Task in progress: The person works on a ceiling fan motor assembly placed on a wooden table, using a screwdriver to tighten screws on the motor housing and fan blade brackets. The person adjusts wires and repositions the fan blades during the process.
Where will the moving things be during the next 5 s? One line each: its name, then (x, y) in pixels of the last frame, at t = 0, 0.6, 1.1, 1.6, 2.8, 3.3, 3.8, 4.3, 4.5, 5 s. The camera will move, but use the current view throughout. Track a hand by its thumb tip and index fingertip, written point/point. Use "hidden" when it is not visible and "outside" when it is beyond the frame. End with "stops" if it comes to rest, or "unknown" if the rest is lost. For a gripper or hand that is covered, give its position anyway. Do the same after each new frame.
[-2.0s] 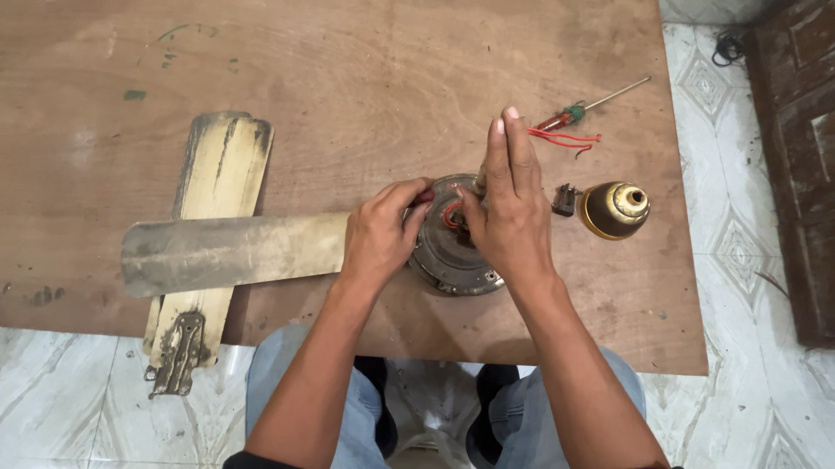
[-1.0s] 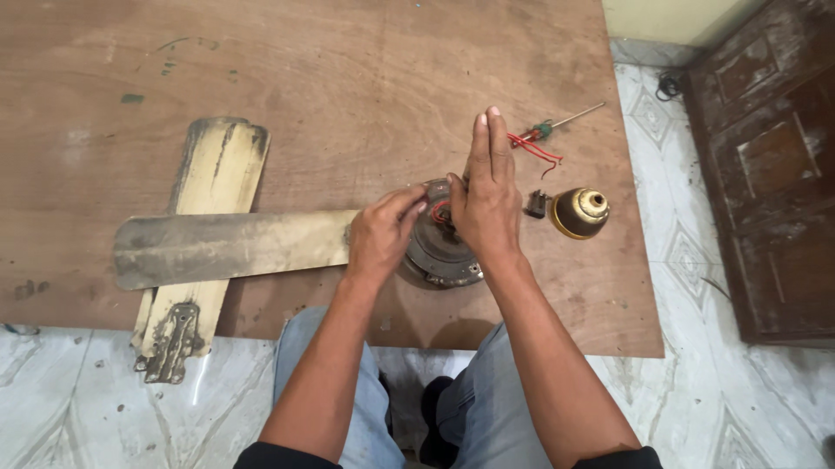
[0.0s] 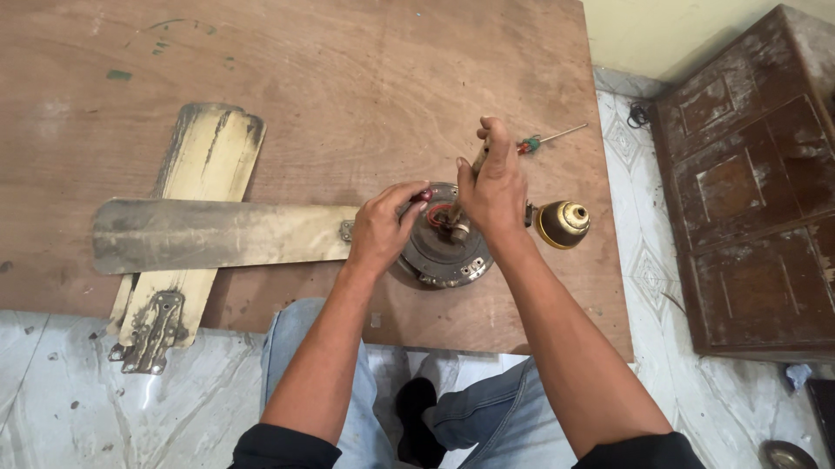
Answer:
right hand: (463, 164)/(488, 117) (472, 150)/(494, 113) stops

